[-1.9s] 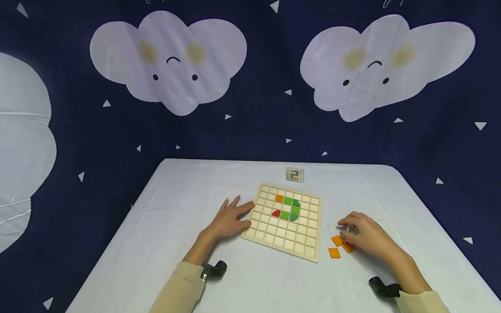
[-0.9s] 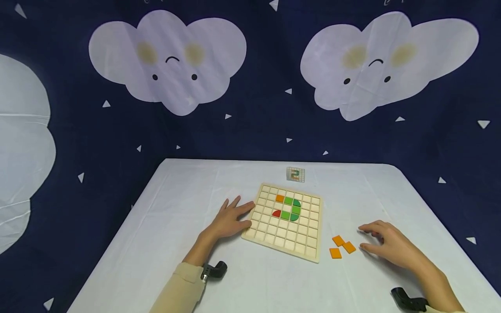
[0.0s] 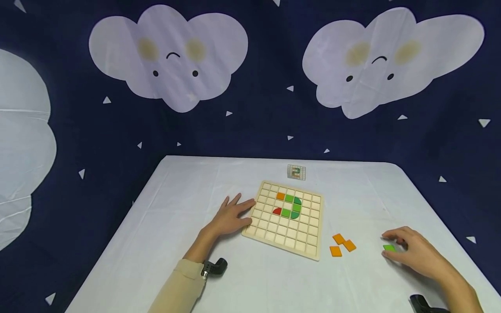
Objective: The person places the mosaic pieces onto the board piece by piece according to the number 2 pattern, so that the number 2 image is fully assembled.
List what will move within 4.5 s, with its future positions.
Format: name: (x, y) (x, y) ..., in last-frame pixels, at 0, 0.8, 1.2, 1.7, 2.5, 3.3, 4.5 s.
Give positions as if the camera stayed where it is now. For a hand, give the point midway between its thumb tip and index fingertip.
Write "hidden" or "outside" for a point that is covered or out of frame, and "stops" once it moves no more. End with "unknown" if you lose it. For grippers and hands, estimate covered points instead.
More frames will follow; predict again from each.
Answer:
green square mosaic tile: (389, 248) (394, 250) (388, 247) (378, 242) (366, 235) (347, 226) (328, 221)
right hand: (382, 245) (389, 250) (384, 248) (375, 243) (364, 236) (345, 227) (326, 220)

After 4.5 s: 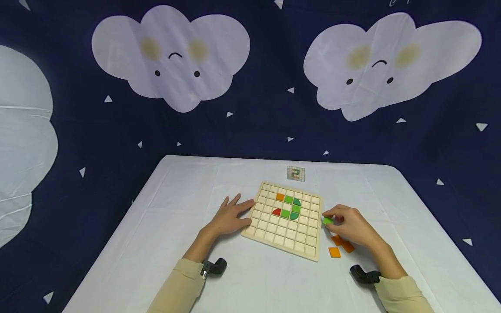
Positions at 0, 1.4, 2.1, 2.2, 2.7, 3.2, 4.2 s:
green square mosaic tile: (327, 222) (307, 216) (294, 221) (293, 221) (286, 219) (280, 218) (274, 218)
right hand: (325, 221) (304, 217) (292, 222) (290, 222) (283, 220) (276, 219) (270, 220)

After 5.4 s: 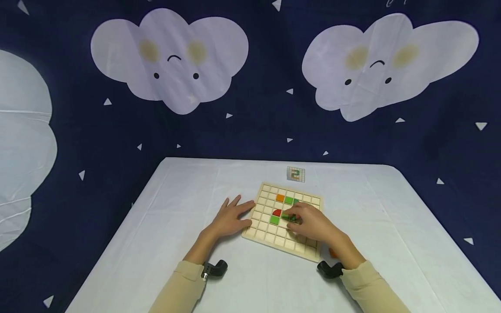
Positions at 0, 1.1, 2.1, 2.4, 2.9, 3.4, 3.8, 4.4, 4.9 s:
orange square mosaic tile: hidden hidden hidden (339, 241) (338, 240) (332, 237) (328, 238) (328, 237) (321, 230)
right hand: (286, 221) (313, 223) (333, 235) (338, 240) (338, 242) (333, 239) (327, 237) (326, 239) (320, 233)

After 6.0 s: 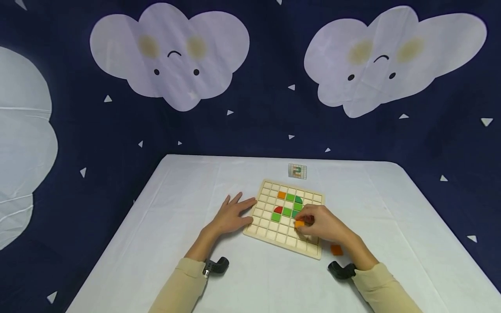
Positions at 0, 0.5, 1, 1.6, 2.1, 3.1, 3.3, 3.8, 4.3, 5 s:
orange square mosaic tile: (299, 224) (291, 223) (282, 223) (276, 225) stops
right hand: (298, 226) (290, 225) (280, 225) (274, 228) (270, 228) (288, 224) (293, 224) (308, 228) (319, 233) (333, 245)

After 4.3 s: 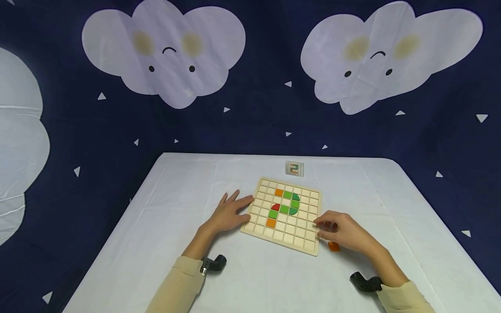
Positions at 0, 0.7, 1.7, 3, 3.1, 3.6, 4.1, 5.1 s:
orange square mosaic tile: (333, 247) (333, 247) (333, 245) (318, 230) (316, 229) (309, 227) (299, 226) (286, 224)
right hand: (316, 230) (330, 242) (331, 247) (316, 232) (314, 231) (308, 229) (299, 228) (284, 226)

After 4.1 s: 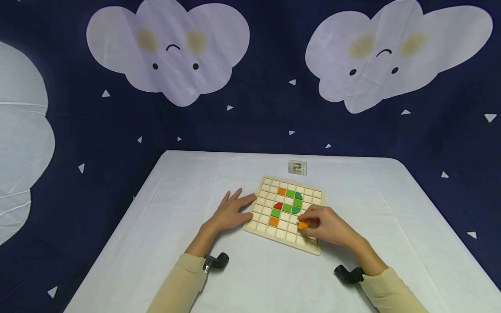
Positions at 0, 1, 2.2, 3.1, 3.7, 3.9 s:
orange square mosaic tile: (302, 225) (289, 223) (283, 225) stops
right hand: (301, 227) (287, 225) (288, 226) (309, 227) (335, 227) (341, 228)

